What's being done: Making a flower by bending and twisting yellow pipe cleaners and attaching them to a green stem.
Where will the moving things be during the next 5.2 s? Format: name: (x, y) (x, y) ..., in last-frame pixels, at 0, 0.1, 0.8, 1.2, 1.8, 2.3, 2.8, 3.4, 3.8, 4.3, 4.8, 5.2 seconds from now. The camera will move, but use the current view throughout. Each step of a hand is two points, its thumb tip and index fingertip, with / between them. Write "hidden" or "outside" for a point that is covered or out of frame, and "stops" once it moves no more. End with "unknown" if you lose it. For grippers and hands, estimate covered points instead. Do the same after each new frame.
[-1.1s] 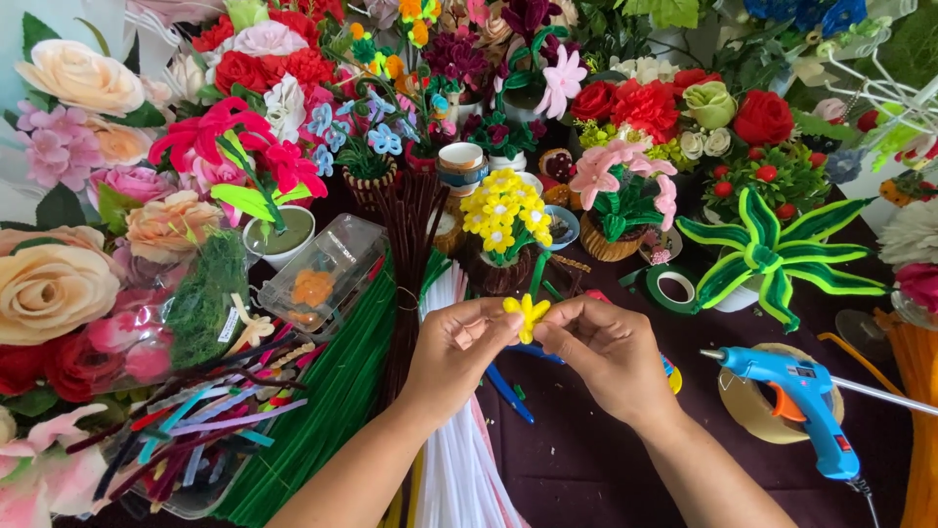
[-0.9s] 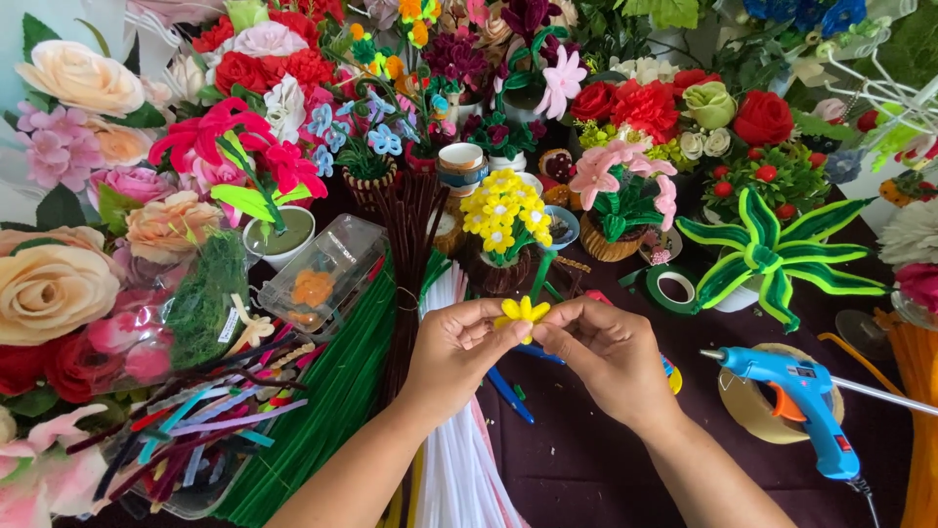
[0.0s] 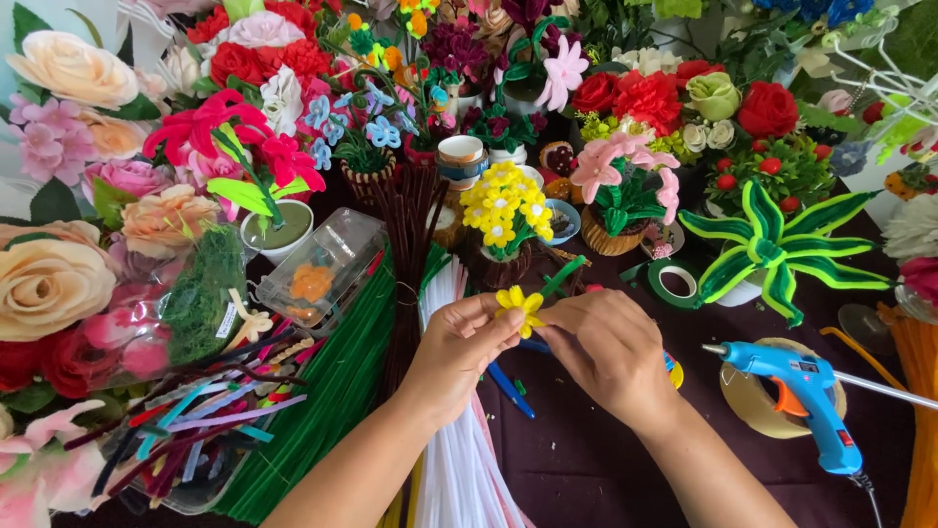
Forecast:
yellow pipe cleaner flower with green stem: (519, 309) (525, 313) (515, 308) (527, 315) (532, 318) (524, 310) (526, 316) (532, 333) (528, 322) (527, 335) (520, 330) (518, 308)
left hand: (525, 316)/(529, 307) (529, 320)/(535, 314) (520, 313)/(521, 310) (530, 321)/(530, 316) (530, 327)/(529, 321) (524, 320)/(528, 308) (536, 325)/(536, 315) (539, 337)/(544, 335) (530, 328)/(536, 325) (538, 346)/(530, 335) (530, 342)/(521, 328) (513, 308)/(512, 309)
right hand: (537, 320)/(538, 317) (541, 319)/(539, 323) (543, 318)/(540, 312) (557, 323)/(538, 327) (550, 335)/(548, 324) (546, 314)/(537, 319) (548, 305)/(537, 286) (544, 319)/(547, 328) (543, 310)/(540, 321) (537, 328)/(533, 339) (534, 326)/(529, 340) (534, 322)/(527, 317)

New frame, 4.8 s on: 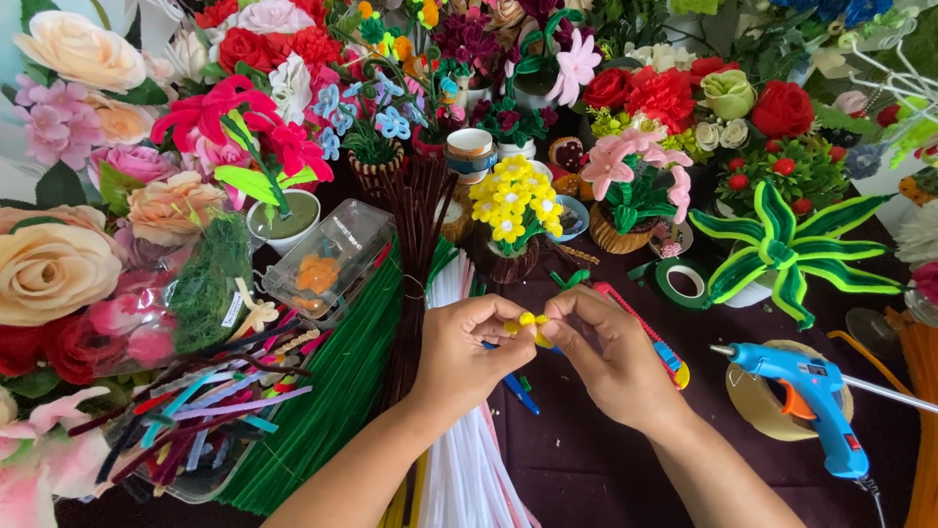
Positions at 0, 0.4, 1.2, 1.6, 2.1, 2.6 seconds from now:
yellow pipe cleaner flower with green stem: (529, 326) (527, 304) (525, 295) (528, 304) stops
left hand: (539, 338)/(530, 324) (522, 304)/(521, 305) (531, 307)/(529, 298) (532, 319)/(532, 297) (526, 307)/(524, 289) (525, 313)/(530, 291)
right hand: (543, 322)/(538, 336) (543, 318)/(537, 313) (532, 316)/(535, 317) (544, 311)/(545, 320) (540, 314)/(537, 318) (545, 309)/(540, 313)

